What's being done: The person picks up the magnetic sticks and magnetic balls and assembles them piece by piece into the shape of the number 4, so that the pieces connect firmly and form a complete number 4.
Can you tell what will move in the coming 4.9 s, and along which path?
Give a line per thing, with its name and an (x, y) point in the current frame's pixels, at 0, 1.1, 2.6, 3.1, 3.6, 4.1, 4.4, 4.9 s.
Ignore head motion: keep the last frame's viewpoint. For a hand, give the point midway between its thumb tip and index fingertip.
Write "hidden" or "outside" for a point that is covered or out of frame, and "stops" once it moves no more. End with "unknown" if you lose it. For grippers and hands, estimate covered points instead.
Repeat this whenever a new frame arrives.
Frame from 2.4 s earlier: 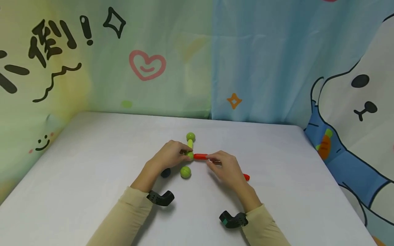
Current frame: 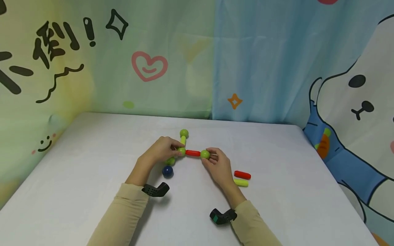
red magnetic stick: (243, 175) (243, 175) (241, 173) (236, 166) (227, 156) (222, 149) (218, 147) (211, 144)
right hand: (209, 154) (211, 151) (243, 169) (236, 162) (229, 152) (225, 145) (222, 142) (216, 139)

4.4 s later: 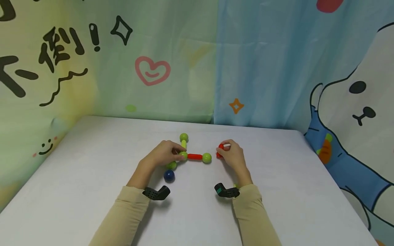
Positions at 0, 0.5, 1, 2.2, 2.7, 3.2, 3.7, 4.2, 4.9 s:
red magnetic stick: (220, 151) (213, 148) (210, 147) (208, 150) (207, 150) (199, 148) stops
left hand: (191, 154) (191, 154) (191, 154) (191, 155) (191, 154) (192, 154) (189, 152) (185, 150) (184, 149)
right hand: (224, 146) (218, 143) (215, 141) (212, 145) (211, 145) (220, 142) (203, 145) (181, 159) (177, 163)

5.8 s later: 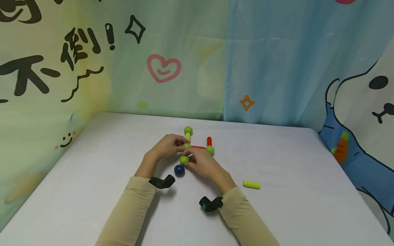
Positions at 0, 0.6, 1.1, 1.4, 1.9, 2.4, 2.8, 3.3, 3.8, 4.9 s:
green magnetic ball: (184, 161) (192, 163) (215, 144) (221, 143) (218, 134) (212, 135) stops
right hand: (190, 159) (195, 161) (218, 143) (224, 141) (222, 133) (217, 133) stops

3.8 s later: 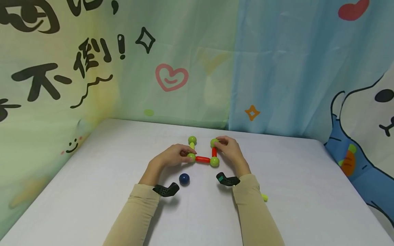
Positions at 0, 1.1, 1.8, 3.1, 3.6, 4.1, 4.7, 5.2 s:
right hand: (220, 140) (221, 139) (217, 142) (216, 144) (219, 142) (219, 142) (228, 141) (245, 174)

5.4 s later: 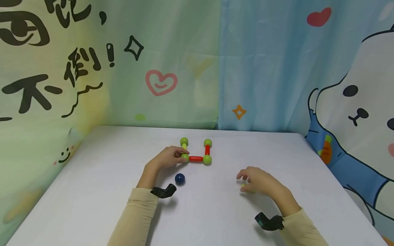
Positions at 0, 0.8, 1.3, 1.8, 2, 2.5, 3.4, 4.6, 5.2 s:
yellow-green magnetic stick: (245, 187) (234, 187) (220, 177) (216, 172) (214, 170) (211, 169) (209, 169) stops
right hand: (243, 184) (235, 185) (222, 174) (219, 169) (217, 168) (215, 165) (213, 165) (204, 161) (185, 179)

